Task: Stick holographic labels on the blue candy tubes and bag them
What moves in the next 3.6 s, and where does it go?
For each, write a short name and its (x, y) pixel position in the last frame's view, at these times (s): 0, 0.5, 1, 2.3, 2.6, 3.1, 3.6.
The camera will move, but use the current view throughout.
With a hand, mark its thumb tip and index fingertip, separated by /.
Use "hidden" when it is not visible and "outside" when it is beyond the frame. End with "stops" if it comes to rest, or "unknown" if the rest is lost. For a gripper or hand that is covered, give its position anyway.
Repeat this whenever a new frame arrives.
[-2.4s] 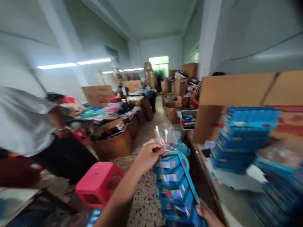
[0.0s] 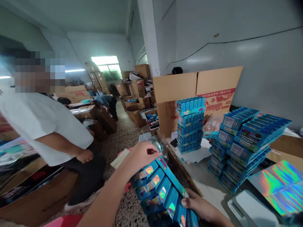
clear plastic bag: (159, 150) (157, 135) (156, 137) (171, 146) (170, 143) (167, 144) (161, 144)
stack of blue candy packs: (161, 194) (166, 191) (169, 199) (178, 207) (176, 203) (171, 199) (173, 194)
left hand: (159, 154)/(159, 155) (155, 161)/(157, 157) (156, 164)/(152, 163) (160, 169)/(162, 168) (152, 174)/(159, 169) (147, 168)/(151, 162) (155, 179)/(159, 173)
right hand: (182, 203)/(168, 198) (186, 203)/(173, 192) (189, 215)/(173, 197) (191, 178)/(179, 164) (190, 181)/(180, 165) (187, 179)/(181, 165) (188, 176)/(182, 163)

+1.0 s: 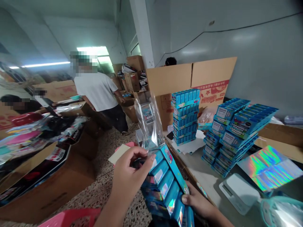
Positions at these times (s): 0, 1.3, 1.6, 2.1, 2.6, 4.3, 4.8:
clear plastic bag: (151, 129) (166, 138) (165, 135) (162, 136) (157, 136) (230, 161) outside
stack of blue candy packs: (165, 187) (173, 193) (171, 190) (167, 186) (169, 182) (220, 201) outside
left hand: (151, 156)/(147, 155) (155, 160)/(157, 159) (148, 165)/(155, 160) (143, 160)/(147, 154) (151, 169)/(154, 164) unknown
right hand: (183, 199)/(170, 184) (186, 166)/(175, 154) (185, 169)/(176, 155) (182, 168)/(176, 155) (183, 165)/(178, 154) (242, 192)/(239, 180) outside

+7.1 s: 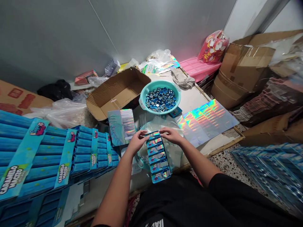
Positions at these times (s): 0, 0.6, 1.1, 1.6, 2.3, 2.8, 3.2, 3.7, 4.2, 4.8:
left hand: (150, 136)/(148, 133) (155, 134)/(151, 135) (151, 124)/(150, 128) (153, 124)/(151, 130) (155, 129)/(151, 128) (145, 133)/(145, 135) (146, 136)/(148, 134) (148, 140)/(150, 138) (149, 143)/(148, 139) (149, 151)/(152, 147)
right hand: (160, 135)/(158, 134) (159, 131)/(157, 133) (156, 127)/(157, 130) (156, 126)/(155, 127) (157, 128)/(153, 125) (159, 128)/(156, 130) (157, 130)/(155, 133) (164, 132)/(159, 130) (166, 137)/(164, 131) (169, 142)/(163, 138)

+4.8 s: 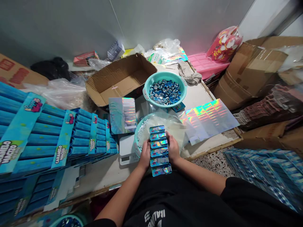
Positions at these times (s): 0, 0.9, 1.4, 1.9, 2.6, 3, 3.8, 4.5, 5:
clear plastic bag: (157, 120) (158, 126) (158, 124) (158, 126) (158, 136) (160, 141) (158, 142) (157, 143) (194, 172)
stack of blue candy packs: (160, 151) (160, 152) (160, 151) (159, 151) (159, 150) (160, 152) (158, 142) (157, 141) (195, 170)
left hand: (149, 142)/(152, 138) (155, 149)/(154, 143) (153, 147)/(152, 143) (152, 145)/(154, 144) (151, 163)/(152, 161) (150, 170)/(151, 174) (154, 168)/(153, 163) (153, 149)/(152, 140) (185, 182)/(179, 157)
right hand: (171, 135)/(165, 131) (168, 143)/(164, 135) (167, 137)/(166, 139) (167, 141)/(166, 143) (172, 156)/(171, 158) (172, 162)/(170, 165) (169, 166)/(166, 165) (155, 146)/(155, 139) (211, 179)/(205, 155)

